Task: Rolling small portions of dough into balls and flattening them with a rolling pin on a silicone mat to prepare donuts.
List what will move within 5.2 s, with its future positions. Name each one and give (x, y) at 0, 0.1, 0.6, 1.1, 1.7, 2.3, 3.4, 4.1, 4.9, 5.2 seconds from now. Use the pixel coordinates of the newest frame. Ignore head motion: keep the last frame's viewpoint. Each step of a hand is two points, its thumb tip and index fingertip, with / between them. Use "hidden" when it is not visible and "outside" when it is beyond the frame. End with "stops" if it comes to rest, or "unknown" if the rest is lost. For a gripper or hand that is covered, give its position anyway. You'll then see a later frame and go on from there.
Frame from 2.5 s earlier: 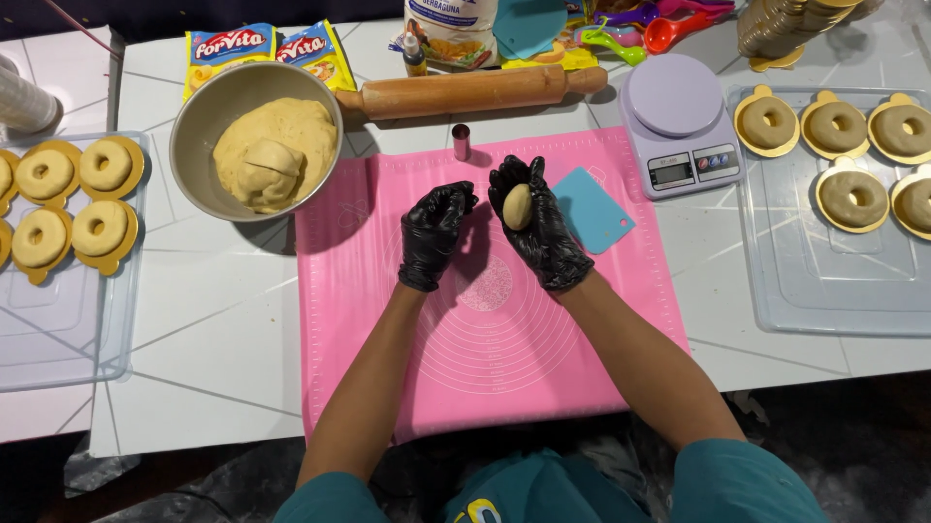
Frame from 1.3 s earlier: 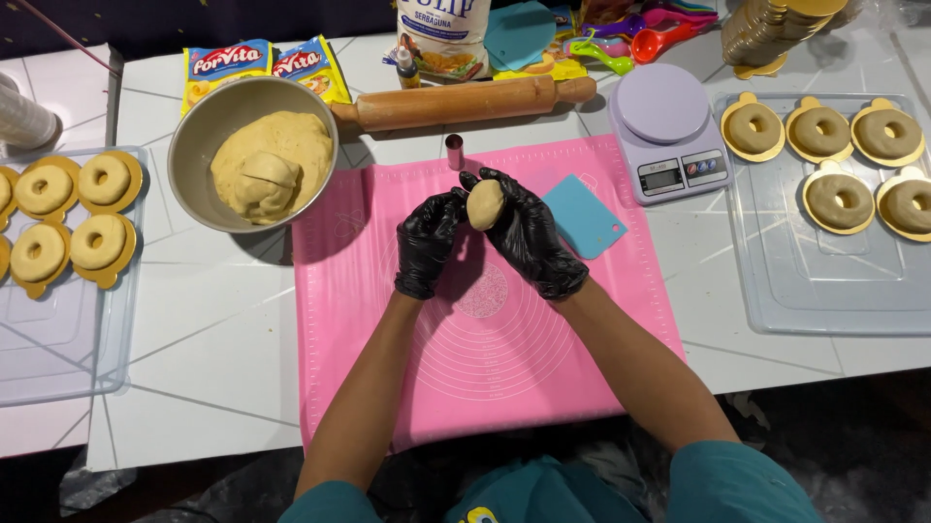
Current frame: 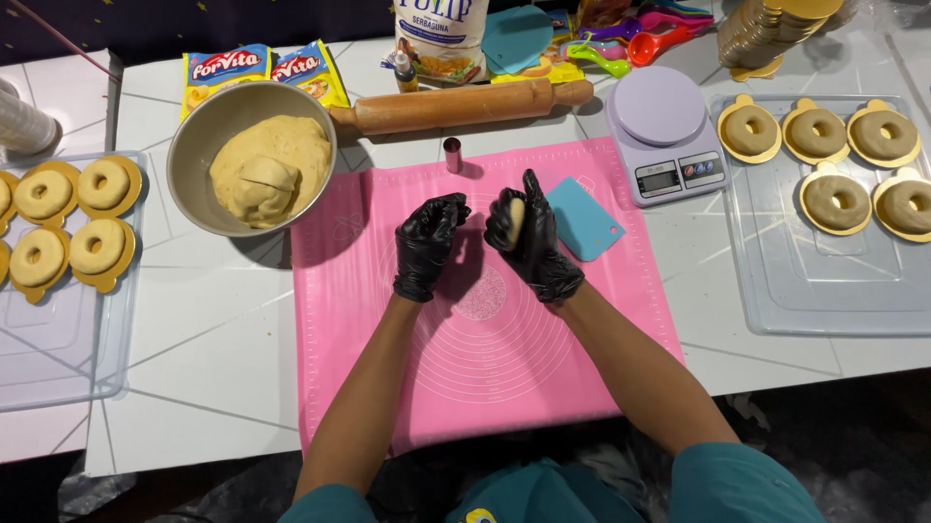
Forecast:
small dough ball: (515, 219) (484, 200) (527, 230) (501, 209) (500, 214) (513, 231) (512, 214) (503, 218) (506, 217) (517, 234)
right hand: (530, 176)/(512, 217) (504, 170)/(481, 183) (550, 175)/(527, 230) (512, 177)/(499, 174) (519, 180)/(499, 195) (539, 174)/(539, 214) (520, 172)/(501, 181) (521, 173)/(501, 187) (525, 171)/(500, 179) (524, 181)/(527, 214)

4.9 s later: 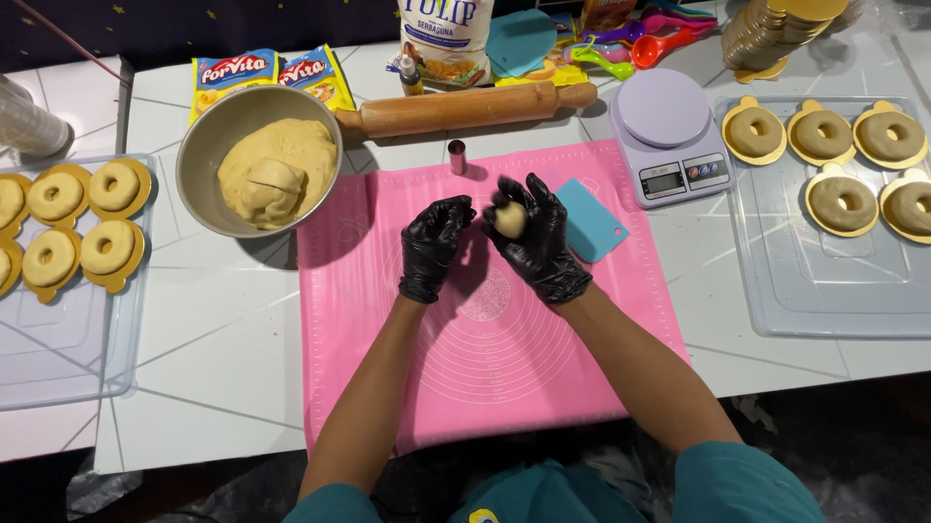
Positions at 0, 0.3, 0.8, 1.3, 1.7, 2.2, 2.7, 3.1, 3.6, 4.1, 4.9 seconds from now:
small dough ball: (509, 219) (520, 237) (529, 225) (498, 211) (496, 212) (517, 218) (515, 209) (518, 220) (506, 214) (514, 208) (522, 233)
right hand: (528, 174)/(504, 182) (527, 184)/(530, 217) (526, 182)/(528, 208) (524, 175)/(491, 175) (525, 176)/(487, 172) (520, 185)/(498, 188) (521, 186)/(500, 183) (523, 183)/(503, 192) (527, 176)/(500, 181) (526, 179)/(506, 181) (536, 182)/(530, 219)

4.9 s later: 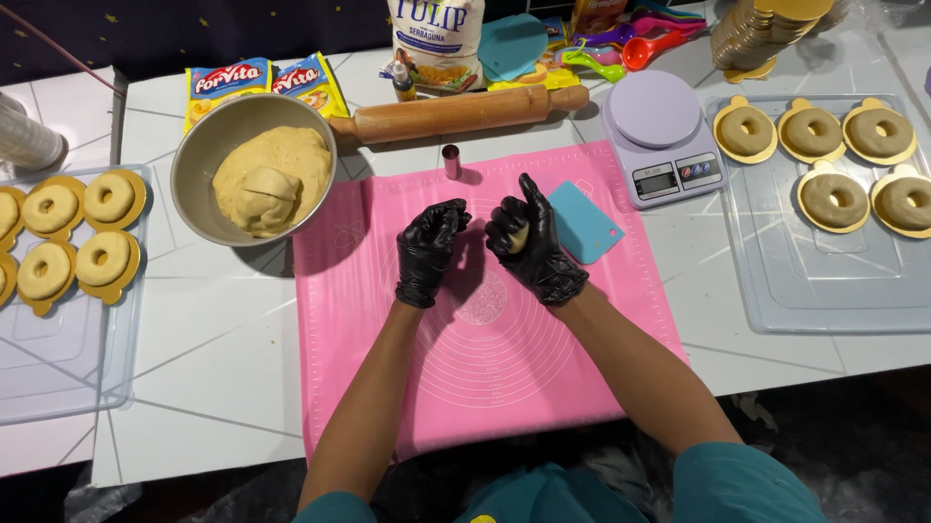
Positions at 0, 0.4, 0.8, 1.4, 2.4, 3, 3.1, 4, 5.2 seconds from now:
small dough ball: (518, 235) (505, 226) (510, 222) (517, 231) (520, 238) (510, 226) (494, 211) (520, 233) (499, 215)
right hand: (530, 185)/(525, 221) (513, 189)/(505, 195) (523, 181)/(498, 192) (518, 188)/(493, 197) (532, 189)/(533, 223) (515, 180)/(514, 204) (506, 180)/(480, 176) (530, 184)/(517, 209) (508, 181)/(486, 182)

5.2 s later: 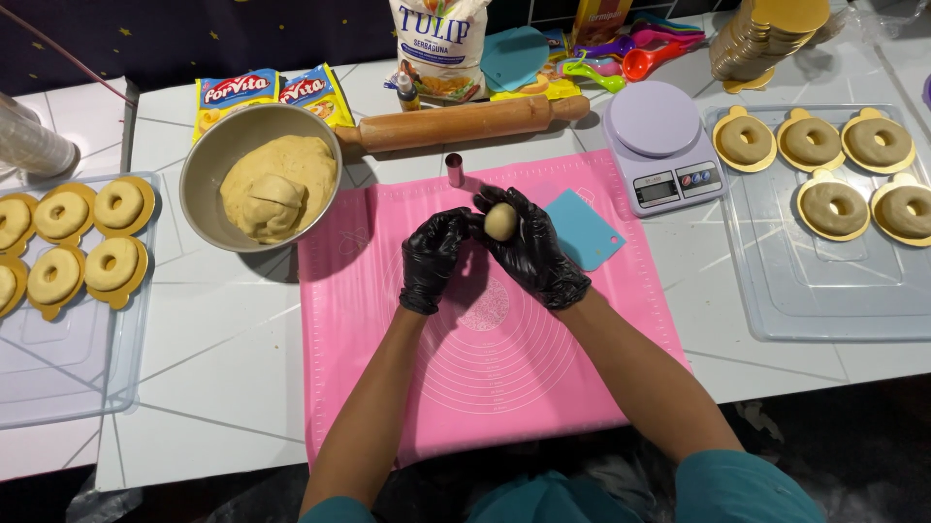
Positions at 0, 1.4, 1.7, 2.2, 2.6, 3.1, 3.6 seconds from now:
small dough ball: (500, 222) (527, 234) (520, 223) (521, 226) (500, 216) (512, 220) (513, 224)
right hand: (510, 189)/(488, 190) (537, 192)/(516, 207) (532, 189)/(493, 184) (542, 192)/(505, 186) (511, 193)/(487, 185) (519, 187)/(489, 189) (516, 192)/(485, 194)

